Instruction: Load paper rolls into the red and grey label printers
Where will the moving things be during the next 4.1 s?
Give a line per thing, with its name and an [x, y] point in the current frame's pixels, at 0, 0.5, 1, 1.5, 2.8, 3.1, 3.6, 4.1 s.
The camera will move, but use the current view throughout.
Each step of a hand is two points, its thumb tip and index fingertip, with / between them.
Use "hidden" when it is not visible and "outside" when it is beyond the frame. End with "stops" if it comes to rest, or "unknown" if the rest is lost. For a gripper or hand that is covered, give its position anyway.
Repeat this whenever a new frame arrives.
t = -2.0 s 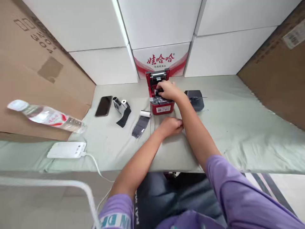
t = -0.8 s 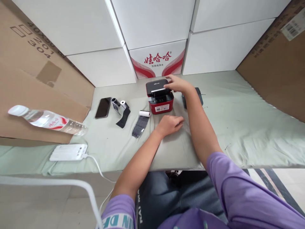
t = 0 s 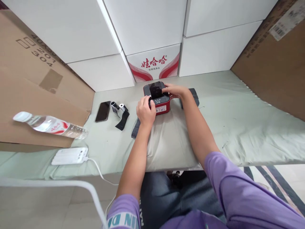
left hand: [151, 101]/[151, 97] [152, 102]/[147, 96] [149, 103]/[145, 98] [178, 114]/[180, 100] [180, 111]/[180, 105] stops
right hand: [158, 93]/[159, 90] [164, 90]/[160, 92] [198, 96]/[192, 97] [192, 98]/[193, 91] [196, 91]/[192, 83] [197, 89]/[192, 87] [190, 96]/[187, 93] [193, 98]/[190, 96]

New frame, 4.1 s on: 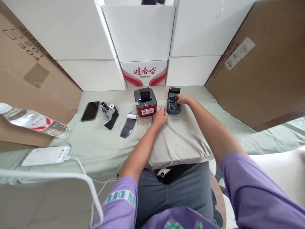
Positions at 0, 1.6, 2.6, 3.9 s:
white paper roll with grey strip: [130, 123] [130, 123] [130, 123] [148, 98]
black paper roll with crumpled strip: [173, 101] [119, 108] [121, 115] [121, 115]
left hand: [165, 114]/[166, 110] [167, 115]/[171, 105] [167, 115]/[171, 105] [168, 115]/[170, 109]
right hand: [176, 104]/[174, 102] [121, 110]/[115, 106] [131, 117]/[123, 108] [150, 82]/[150, 89]

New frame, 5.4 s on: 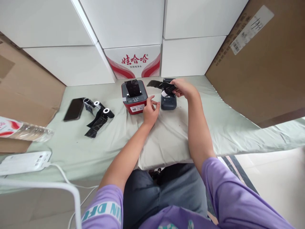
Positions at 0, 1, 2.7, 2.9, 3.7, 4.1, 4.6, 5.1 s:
white paper roll with grey strip: [165, 88] [162, 91] [170, 95] stops
left hand: [158, 102]/[154, 96] [161, 102]/[155, 99] [166, 108]/[163, 112] [166, 107]/[164, 112] [163, 107]/[163, 109] [165, 111]/[161, 95] [166, 111]/[160, 95] [141, 100]/[140, 96]
right hand: [169, 86]/[170, 88] [167, 90]/[164, 85] [167, 94]/[166, 90] [169, 95]/[166, 91] [172, 94]/[173, 89] [174, 95]/[172, 89] unknown

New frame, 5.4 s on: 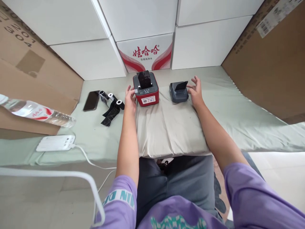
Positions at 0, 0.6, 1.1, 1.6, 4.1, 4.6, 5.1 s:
black paper roll with crumpled strip: [120, 104] [120, 104] [120, 104] [120, 104] hidden [153, 66] [154, 65]
paper roll with black strip: [145, 80] [145, 80] [145, 80] [144, 83] [128, 98] stops
left hand: [133, 89]/[132, 86] [136, 88]/[133, 87] [135, 89]/[134, 85] [137, 89]/[136, 82] unknown
right hand: [181, 89]/[190, 73] [189, 87]/[197, 74] [149, 75]/[147, 75] [148, 87]/[146, 89] unknown

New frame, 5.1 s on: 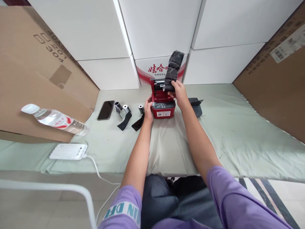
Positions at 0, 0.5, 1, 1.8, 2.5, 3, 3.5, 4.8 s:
black paper roll with crumpled strip: [171, 83] [160, 91] [159, 93] [159, 92] [166, 99] [165, 104] [168, 102] [168, 102]
left hand: [151, 101]/[153, 96] [151, 102]/[152, 97] [151, 102]/[153, 97] [151, 101]/[153, 96] [151, 102]/[152, 96] [151, 102]/[152, 96] [156, 103]/[156, 96] [158, 105]/[158, 99]
right hand: [170, 77]/[169, 84] [162, 96]/[164, 95] [162, 99]/[162, 98] [163, 98]/[162, 97] [164, 101]/[162, 99] [162, 100]/[161, 100] [166, 81]/[168, 71] unknown

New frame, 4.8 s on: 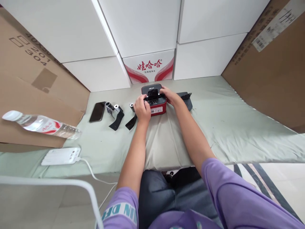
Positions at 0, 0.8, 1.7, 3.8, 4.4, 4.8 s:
red label printer: [154, 100] [156, 100] [163, 113] [160, 112] stops
left hand: [148, 101]/[148, 96] [145, 102]/[146, 95] [145, 103]/[148, 108] unknown

